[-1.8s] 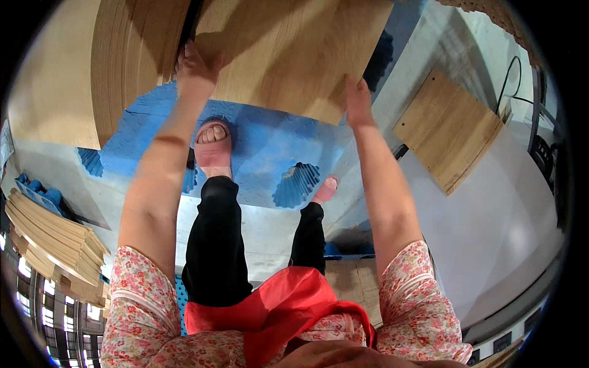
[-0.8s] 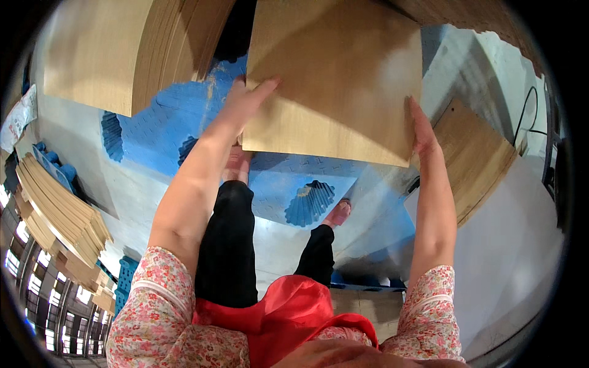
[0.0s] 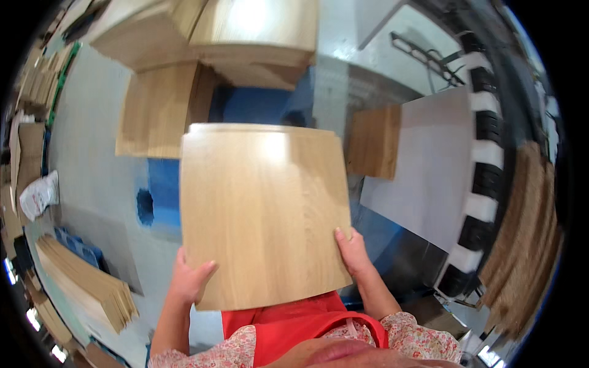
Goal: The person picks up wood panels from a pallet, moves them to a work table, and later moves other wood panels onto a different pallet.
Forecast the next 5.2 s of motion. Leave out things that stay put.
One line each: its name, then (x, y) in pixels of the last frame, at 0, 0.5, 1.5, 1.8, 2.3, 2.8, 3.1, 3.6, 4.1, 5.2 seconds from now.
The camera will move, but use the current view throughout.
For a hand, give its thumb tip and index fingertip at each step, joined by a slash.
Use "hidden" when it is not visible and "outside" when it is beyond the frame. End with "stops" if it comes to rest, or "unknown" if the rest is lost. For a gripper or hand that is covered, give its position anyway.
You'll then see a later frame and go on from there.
bunch of light wood panels: (264, 212) (107, 30) hidden hidden (541, 280) (531, 263) (530, 260) (534, 258) (546, 256) hidden
uneven stack of wood panels: (520, 239) (520, 239) (520, 239) (520, 239) (520, 239) (520, 239) (482, 274) (483, 260) (507, 236) (520, 216)
right hand: (336, 229)/(334, 227) (427, 247)/(413, 205) unknown

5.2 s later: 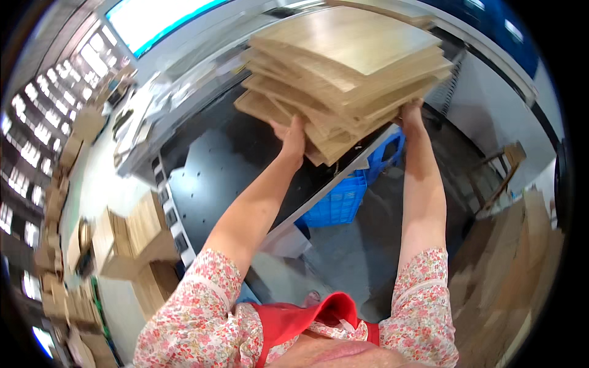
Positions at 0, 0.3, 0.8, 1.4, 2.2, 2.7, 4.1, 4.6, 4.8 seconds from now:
bunch of light wood panels: (348, 44) (356, 39) (372, 36) stops
uneven stack of wood panels: (336, 106) (308, 105) (337, 105) stops
bunch of light wood panels: (152, 290) (152, 290) (152, 290) (152, 290) (165, 304) (165, 311) (78, 167) (224, 13) (271, 47)
left hand: (292, 118)/(266, 119) (302, 130)/(291, 126) (174, 284)/(170, 280) (164, 319)/(161, 322) (177, 327)/(177, 334) (176, 341)/(179, 342) unknown
right hand: (400, 87)/(402, 89) (408, 118)/(411, 113) (315, 300)/(319, 296) (207, 293)/(213, 290) (180, 289)/(187, 288) (186, 293)/(194, 293) (156, 157)/(152, 137) (264, 59)/(225, 39) (276, 55)/(237, 37)

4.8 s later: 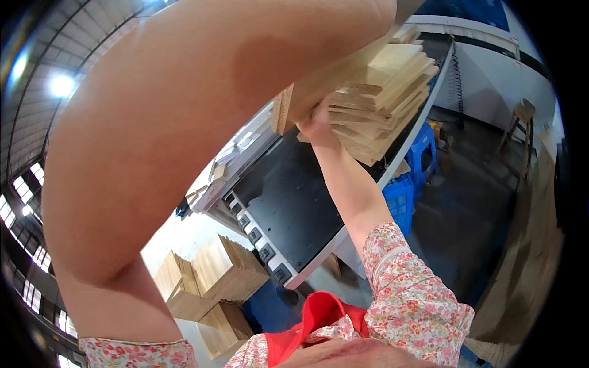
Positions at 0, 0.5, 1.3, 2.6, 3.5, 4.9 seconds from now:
bunch of light wood panels: (327, 83) (374, 63) (369, 65) (369, 58) stops
wood panel with drilled holes: hidden hidden hidden (411, 45) (411, 45) (401, 53)
left hand: (365, 12)/outside (395, 71)/(384, 63) (382, 78)/(367, 73) (448, 108)/(443, 104) (431, 66)/(424, 63) (427, 72)/(422, 71)
right hand: (328, 89)/(301, 80) (408, 265)/(399, 269) (421, 258)/(418, 258) (483, 184)/(484, 185) (491, 145)/(491, 147) (410, 56)/(405, 55)

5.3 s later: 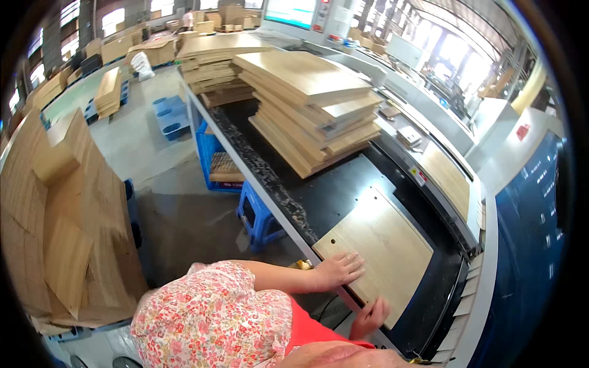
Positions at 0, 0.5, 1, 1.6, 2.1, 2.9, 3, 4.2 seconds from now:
wood panel with drilled holes: (377, 253) (357, 275) (418, 226) (400, 257) (407, 230) (341, 172) (262, 167) (67, 260)
left hand: (345, 286)/(361, 269) (330, 297)/(340, 292) (391, 289)/(400, 253) (375, 306)/(372, 317) (403, 269)/(410, 242) (339, 237)/(342, 217) (253, 208)/(256, 197) (104, 283)/(109, 280)
right hand: (362, 304)/(368, 300) (372, 332)/(369, 315) (444, 245)/(455, 241) (447, 287)/(445, 280) (400, 296)/(399, 278) (382, 259)/(351, 236) (327, 259)/(303, 234) (315, 90)/(328, 84)

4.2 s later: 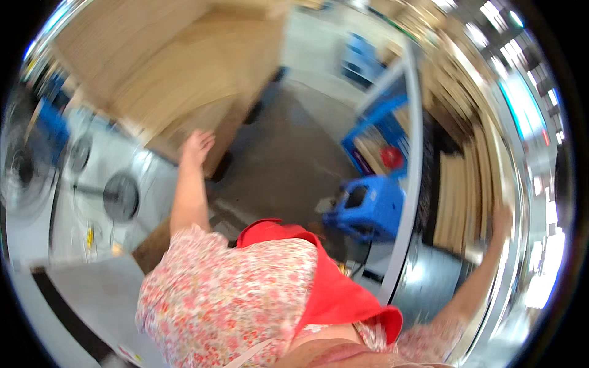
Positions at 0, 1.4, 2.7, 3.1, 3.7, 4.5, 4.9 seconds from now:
plain light wood panel: (497, 175) (503, 186) (451, 302) (411, 330) (406, 352) outside outside
left hand: (197, 129)/(203, 130) (348, 150)/(345, 151) (449, 285)/(453, 280) (386, 302)/(374, 298) (388, 311)/(400, 308) outside/(396, 366) (395, 366)/(398, 363)
right hand: (495, 200)/(502, 204) (508, 243)/(506, 248) (397, 321)/(399, 321) (383, 347)/(383, 350) (374, 366)/(373, 367) outside outside

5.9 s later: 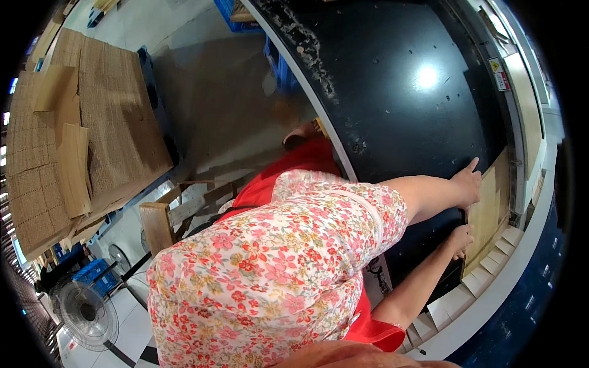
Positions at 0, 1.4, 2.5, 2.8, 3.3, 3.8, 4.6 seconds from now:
plain light wood panel: (488, 212) (488, 233) stops
left hand: (465, 213)/(469, 197) (353, 42)/(354, 31) (330, 64)/(339, 29) (310, 90)/(337, 48) (323, 72)/(338, 51) (317, 71)/(332, 49) (316, 70)/(330, 45)
right hand: (472, 226)/(470, 241) (421, 197)/(435, 211) (428, 210)/(427, 212) (396, 133)/(410, 137) (281, 57)/(304, 34) (277, 59)/(281, 52) (283, 59)/(292, 49)

